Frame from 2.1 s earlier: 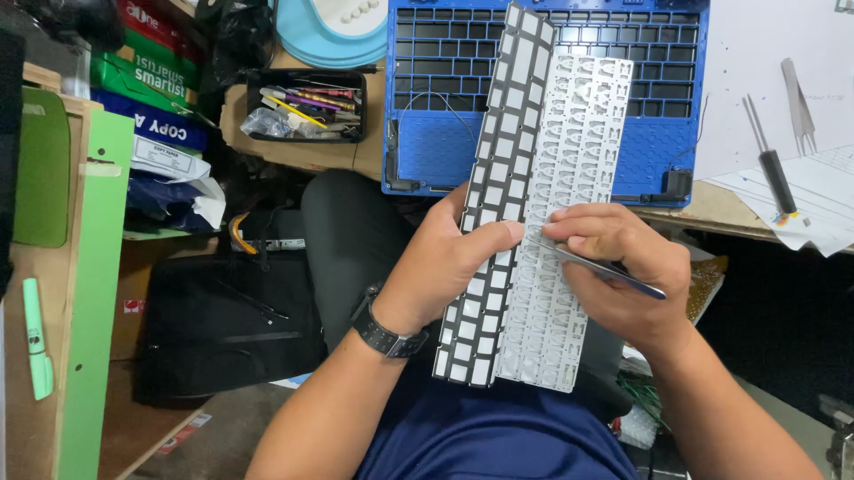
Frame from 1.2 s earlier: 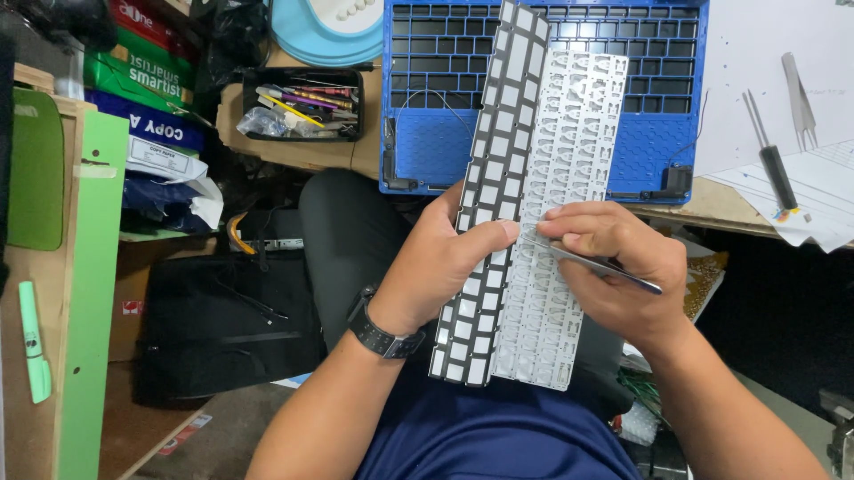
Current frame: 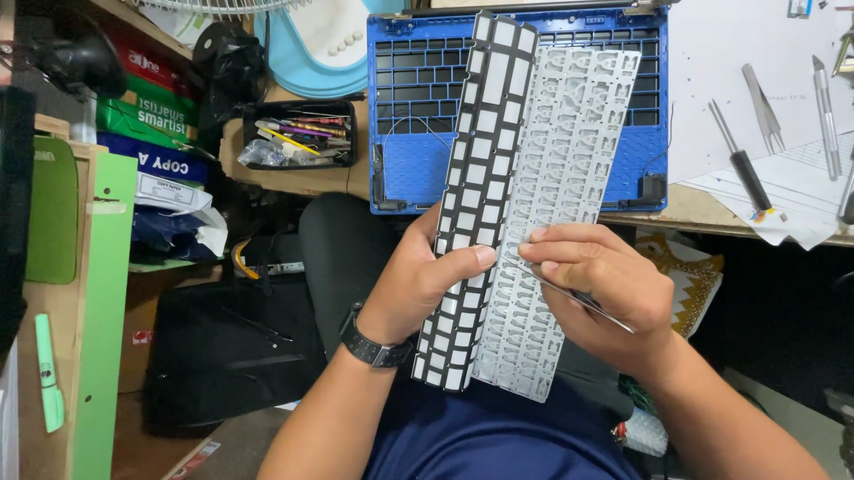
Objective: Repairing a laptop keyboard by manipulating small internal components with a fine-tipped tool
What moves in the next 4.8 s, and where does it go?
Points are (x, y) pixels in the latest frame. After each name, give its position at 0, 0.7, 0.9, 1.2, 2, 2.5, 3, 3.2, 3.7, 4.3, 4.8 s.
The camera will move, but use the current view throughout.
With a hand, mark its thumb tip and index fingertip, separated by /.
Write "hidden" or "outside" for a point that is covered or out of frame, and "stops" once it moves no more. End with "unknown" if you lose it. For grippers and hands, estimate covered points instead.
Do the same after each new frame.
laptop keyboard with peeled backing sheet: (524, 207) (513, 214) (512, 214) (511, 214) (507, 215) (509, 210) (508, 208) (509, 210) (512, 207) (515, 207) (508, 221)
pointed metal tweezers: (579, 299) (584, 284) (582, 284) (583, 283) (577, 279) (575, 277) (576, 274) (583, 273) (588, 279) stops
left hand: (490, 252)/(493, 201) (490, 247)/(498, 205) (489, 246)/(496, 207) (489, 246)/(496, 209) (490, 243)/(496, 201) (490, 242)/(495, 195) (493, 238)/(496, 194) (492, 235)/(499, 196) (492, 238)/(498, 192) stops
right hand: (537, 270)/(551, 281) (550, 262)/(554, 271) (543, 261)/(551, 271) (545, 262)/(551, 269) (543, 259)/(547, 266) (539, 256)/(545, 267) (540, 254)/(547, 265) (544, 253)/(550, 261) (545, 259)/(554, 267) (540, 265)/(549, 271) (539, 266)/(551, 268)

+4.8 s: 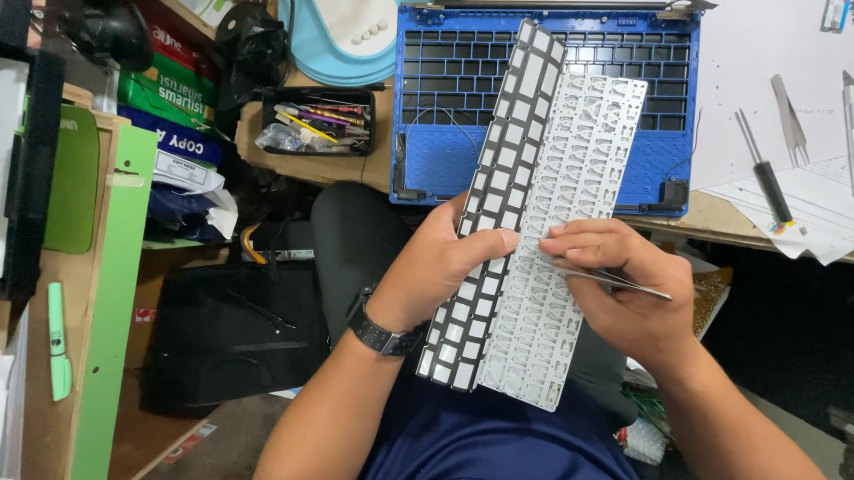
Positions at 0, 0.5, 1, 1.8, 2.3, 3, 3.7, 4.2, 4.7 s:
laptop keyboard with peeled backing sheet: (532, 216) (539, 206) (539, 207) (542, 205) (536, 206) (545, 207) (501, 183) (490, 169) (495, 157)
pointed metal tweezers: (608, 279) (608, 287) (608, 287) (605, 284) (598, 281) (601, 296) (612, 240) (560, 223) (553, 213)
left hand: (513, 236)/(520, 201) (512, 245)/(522, 197) (513, 245)/(522, 197) (513, 246)/(522, 200) (510, 243)/(520, 196) (513, 252)/(520, 204) (483, 225)/(478, 186) (474, 217)/(466, 170) (476, 217)/(465, 167)
right hand: (561, 264)/(574, 265) (561, 270)/(570, 274) (563, 270)/(571, 274) (558, 266)/(568, 272) (553, 266)/(561, 269) (555, 273)/(555, 276) (564, 248)/(587, 226) (520, 223)/(539, 214) (516, 212)/(533, 205)

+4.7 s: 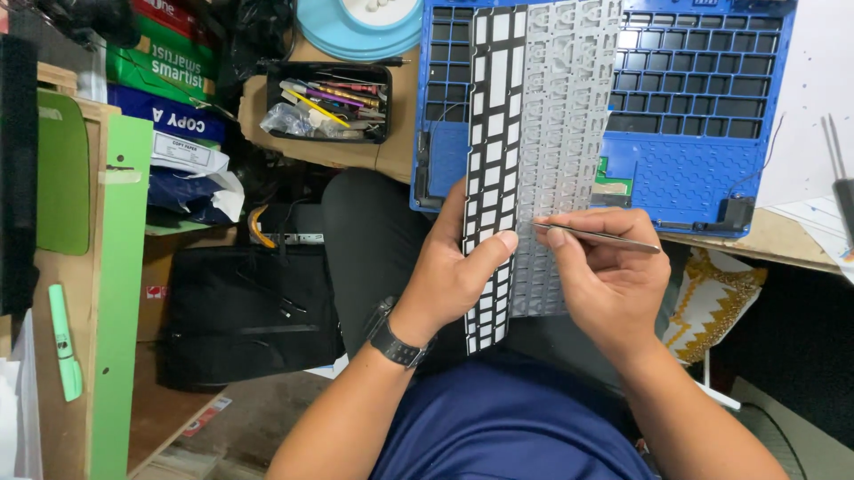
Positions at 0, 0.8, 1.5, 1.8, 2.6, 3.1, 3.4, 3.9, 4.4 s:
pointed metal tweezers: (596, 236) (588, 237) (581, 233) (584, 230) (582, 228) (581, 233) (586, 223) stops
right hand: (553, 231)/(573, 226) (549, 229)/(569, 226) (548, 228)/(564, 226) (549, 224)/(564, 222) (548, 221)/(561, 220) (547, 226)/(562, 225) (545, 218)/(559, 213) stops

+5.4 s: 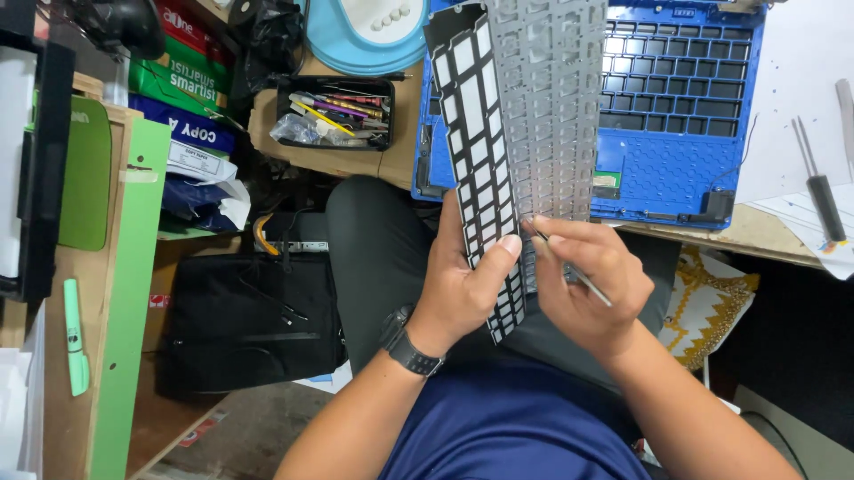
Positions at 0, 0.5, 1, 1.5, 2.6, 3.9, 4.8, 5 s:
laptop keyboard with peeled backing sheet: (519, 157) (526, 164) (510, 181) (520, 169) (540, 183) (527, 205) (542, 217) (544, 219)
pointed metal tweezers: (571, 265) (596, 235) (719, 197) (853, 129) outside (835, 139) stops
broad silver tweezers: hidden hidden (851, 124) (851, 124) (851, 124) (561, 252) (549, 258) (545, 258)
left hand: (513, 234)/(496, 178) (517, 237)/(500, 183) (495, 226)/(483, 179) (506, 225)/(496, 174) (512, 229)/(513, 200) (503, 236)/(510, 194) (517, 250)/(526, 205) (521, 251)/(527, 204)
right hand: (532, 238)/(546, 246) (557, 229)/(578, 227) (693, 191)/(681, 201) (835, 158)/outside outside (587, 250)/(565, 247) (589, 248)/(553, 255) (585, 250)/(553, 255)

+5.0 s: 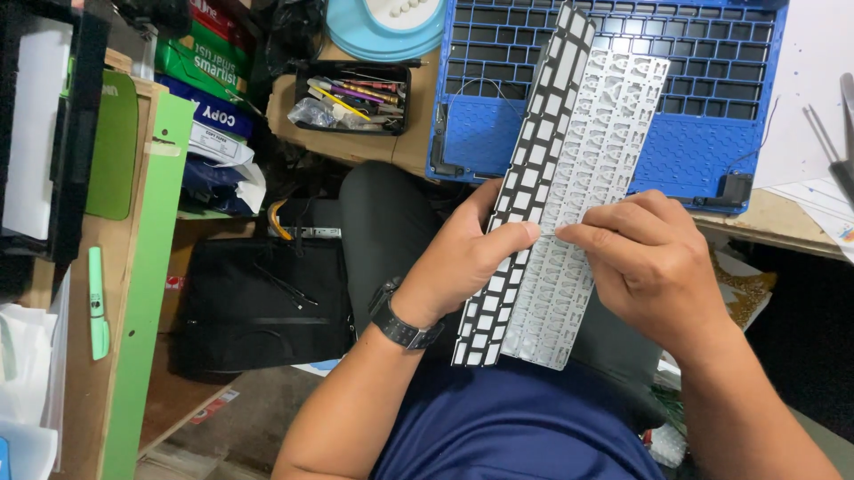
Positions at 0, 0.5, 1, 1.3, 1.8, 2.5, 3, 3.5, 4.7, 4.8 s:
laptop keyboard with peeled backing sheet: (556, 195) (557, 192) (536, 182) (531, 177) (508, 166) (505, 165) (509, 162) (507, 171) stops
broad silver tweezers: (556, 235) (561, 237) (561, 224) (559, 219) (562, 212) (554, 205) (550, 207) (539, 214) stops
left hand: (533, 225)/(540, 181) (532, 225)/(539, 190) (521, 215)/(521, 181) (515, 213)/(516, 176) (509, 210)/(498, 169) (510, 208)/(500, 168) (514, 208)/(501, 158) (510, 219)/(496, 172) stops
right hand: (597, 228)/(564, 231) (592, 240)/(570, 234) (583, 234)/(569, 226) (584, 229)/(564, 221) (587, 219)/(583, 205) (572, 211)/(573, 201) (566, 215)/(566, 204) (552, 222)/(555, 212) (561, 220)/(554, 207) (559, 219)/(551, 207)

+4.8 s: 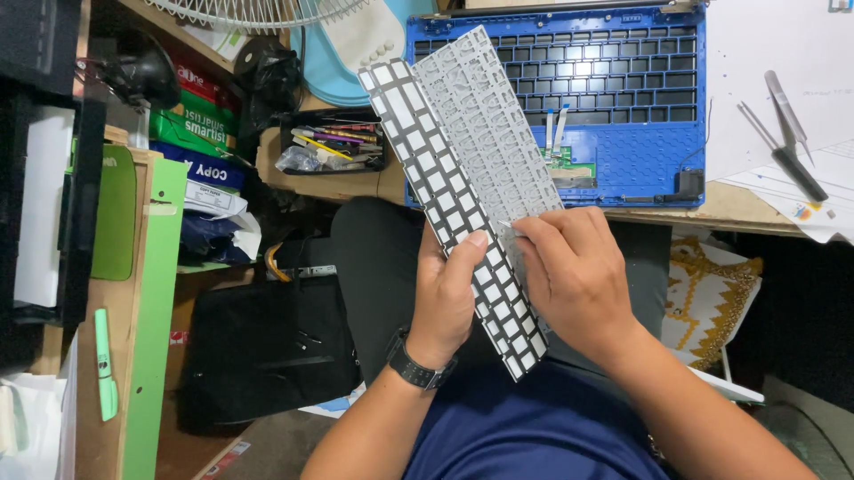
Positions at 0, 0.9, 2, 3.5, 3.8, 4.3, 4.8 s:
laptop keyboard with peeled backing sheet: (470, 195) (478, 213) (483, 208) (482, 208) (486, 213) stops
left hand: (480, 237)/(464, 193) (472, 241)/(470, 211) (478, 236)/(472, 199) (474, 231)/(470, 199) (474, 229)/(474, 204) stops
right hand: (527, 232)/(519, 221) (531, 231)/(526, 227) (523, 233)/(517, 222) (532, 245)/(525, 238) (542, 221)/(525, 223) stops

